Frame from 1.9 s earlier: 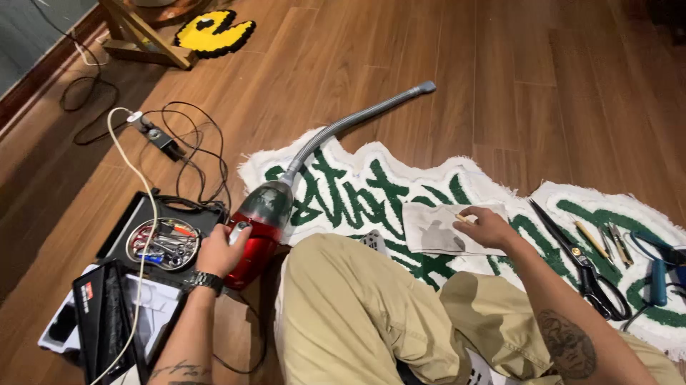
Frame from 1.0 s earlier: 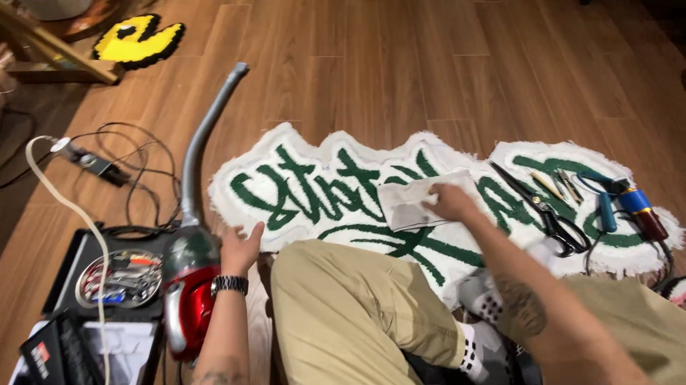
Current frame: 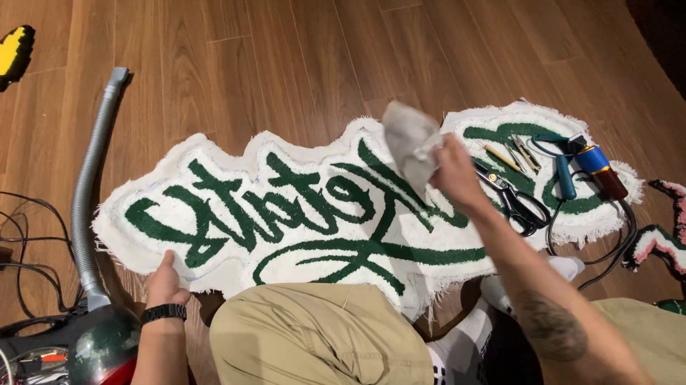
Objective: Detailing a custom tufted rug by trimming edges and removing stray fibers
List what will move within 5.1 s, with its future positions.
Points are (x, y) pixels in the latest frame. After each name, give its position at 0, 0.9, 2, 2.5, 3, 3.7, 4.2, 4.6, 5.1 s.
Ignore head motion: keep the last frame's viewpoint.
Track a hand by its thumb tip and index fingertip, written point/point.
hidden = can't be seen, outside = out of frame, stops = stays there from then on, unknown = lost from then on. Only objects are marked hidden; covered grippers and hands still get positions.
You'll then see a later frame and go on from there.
white tufted rug with green lettering: (370, 209) (459, 135) (562, 163) (543, 166) (544, 178) (543, 184) stops
light grey cloth: (412, 144) (542, 152) hidden hidden hidden hidden hidden hidden hidden
wooden-handled detailing pick: hidden hidden hidden hidden (680, 143) (524, 132) (502, 129) (506, 137) (512, 128)
left hand: (167, 253)/(173, 258) (489, 145)/(477, 115) (484, 179)/(470, 149) (466, 144)/(458, 129) (486, 118)/(477, 110) (475, 118)/(463, 112) (473, 118)/(465, 114) (476, 128)/(463, 112) (472, 129)/(461, 107)
right hand: (439, 148)/(429, 148) (602, 12)/(548, 49) unknown

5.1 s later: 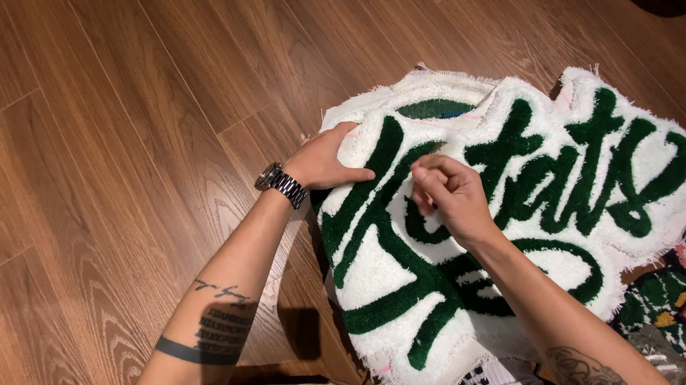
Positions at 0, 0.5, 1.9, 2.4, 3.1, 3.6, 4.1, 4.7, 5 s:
wooden-handled detailing pick: (423, 180) (413, 179) (377, 167) (378, 166) (376, 171) (373, 169) (380, 169) (386, 166) (393, 171)
left hand: (373, 177)/(356, 128) (361, 171)/(343, 133) (329, 171)/(314, 155) stops
right hand: (420, 172)/(412, 168) (406, 190)/(399, 189) (377, 187)/(383, 193) (382, 188)/(380, 189) (381, 189)/(384, 190) (380, 190)/(378, 190) (383, 189)/(384, 194) (391, 188)/(394, 192) (397, 199)/(401, 201)

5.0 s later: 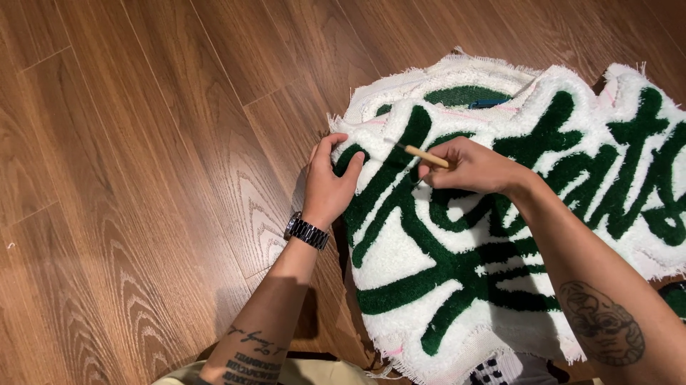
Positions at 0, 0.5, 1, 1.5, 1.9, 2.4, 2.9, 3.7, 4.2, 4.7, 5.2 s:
white tufted rug with green lettering: (506, 216) (506, 216) (506, 216) (506, 216) (506, 216) (506, 216) (506, 216) (499, 199) (444, 188) (405, 192) (371, 191)
wooden-handled detailing pick: (427, 156) (421, 148) (418, 151) (513, 122) outside outside outside (633, 206) (510, 181) (466, 167) (468, 154)
left hand: (361, 153)/(346, 137) (364, 155)/(347, 136) (393, 183)/(348, 130) (381, 171)/(345, 128) (387, 188)/(364, 145) (489, 234)/(482, 206) (553, 271)/(587, 242) (552, 140)/(558, 168) (443, 67)/(428, 88) (261, 66)/(263, 51) (139, 87)/(142, 60)
right hand: (428, 185)/(433, 188) (415, 175)/(413, 174) (408, 178)/(406, 176) (518, 132)/(506, 141) (661, 172)/(663, 191) outside outside (612, 206)/(602, 215) (502, 186)/(503, 194) (457, 178)/(456, 178) (449, 153)/(449, 152)

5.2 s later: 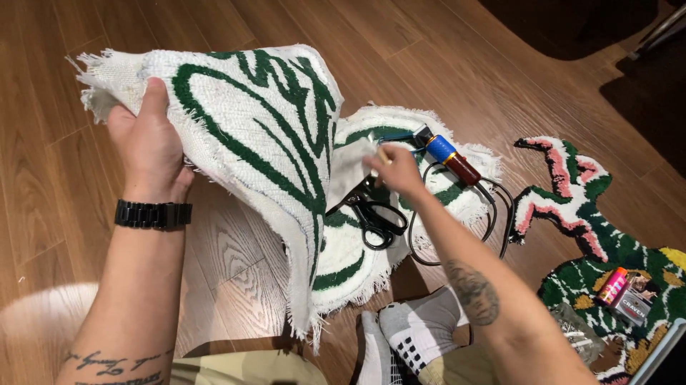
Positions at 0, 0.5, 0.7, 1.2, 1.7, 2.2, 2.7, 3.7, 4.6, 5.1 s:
white tufted rug with green lettering: (305, 176) (306, 181) (306, 181) (311, 182) (320, 181) (348, 191) (425, 181) (426, 197) stops
light grey cloth: (349, 167) (412, 113) (406, 146) (449, 178) (449, 178) (449, 178) hidden hidden hidden hidden
wooden-handled detailing pick: (383, 156) (453, 90) (464, 93) (410, 134) (380, 146) (503, 148) (644, 165) (390, 178) (385, 188) (385, 188)
metal tweezers: hidden (376, 157) (376, 157) (376, 157) (444, 164) (522, 172) (613, 182) hidden (348, 171) (345, 171)
left hand: (153, 85)/(156, 80) (148, 87)/(150, 87) (150, 87)/(152, 88) (165, 87)/(162, 91) (193, 87)/(196, 93) (379, 118)/(380, 129) (505, 205)/(508, 185) (318, 219)/(298, 195) (326, 189)/(315, 168) (327, 188)/(312, 163)
right hand: (368, 156)/(371, 157) (434, 77)/(431, 71) (443, 93)/(437, 86) (409, 144)/(409, 136) (381, 144)/(383, 147) (502, 140)/(496, 146) (653, 154)/(630, 152) (381, 180)/(402, 187) (362, 185)/(362, 185) (351, 189)/(355, 187)

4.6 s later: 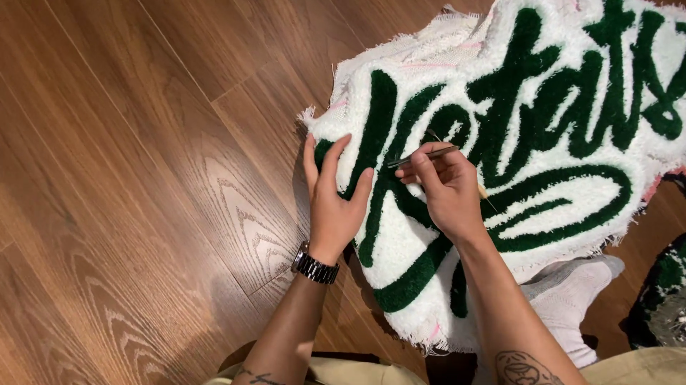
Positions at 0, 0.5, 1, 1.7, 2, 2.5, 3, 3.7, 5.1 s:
metal tweezers: (426, 156) (420, 158) (411, 162) (433, 153) (420, 160) (412, 161) (423, 162) (419, 161) (459, 137)
right hand: (418, 154)/(415, 151) (404, 162)/(406, 156) (393, 167)/(395, 162) (420, 154)/(419, 150) (401, 164)/(403, 160) (396, 165)/(396, 162) (403, 167)/(406, 160) (403, 165)/(405, 161) (442, 135)/(442, 132)

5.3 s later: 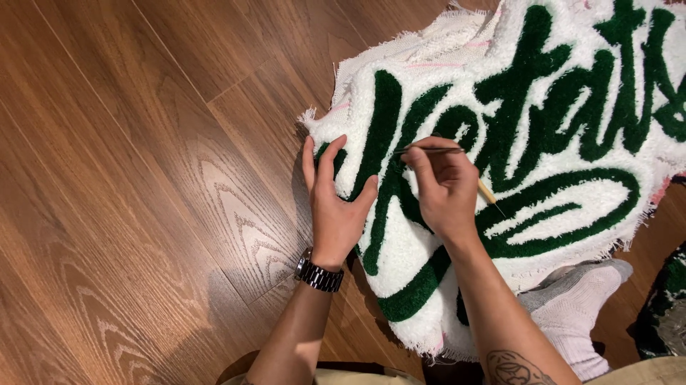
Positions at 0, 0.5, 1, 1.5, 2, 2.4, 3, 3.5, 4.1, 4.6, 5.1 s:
metal tweezers: (432, 151) (436, 148) (424, 151) (443, 142) (421, 151) (441, 146) (430, 150) (420, 172) (415, 168) (409, 171) (405, 174)
right hand: (414, 150)/(416, 145) (421, 145)/(419, 141) (407, 153)/(408, 149) (423, 142)/(422, 139) (405, 152)/(405, 149) (425, 144)/(424, 143) (414, 153)/(414, 149) (402, 176)/(401, 171) (402, 172)/(401, 167) (401, 171)/(398, 167) (396, 175)/(394, 171)

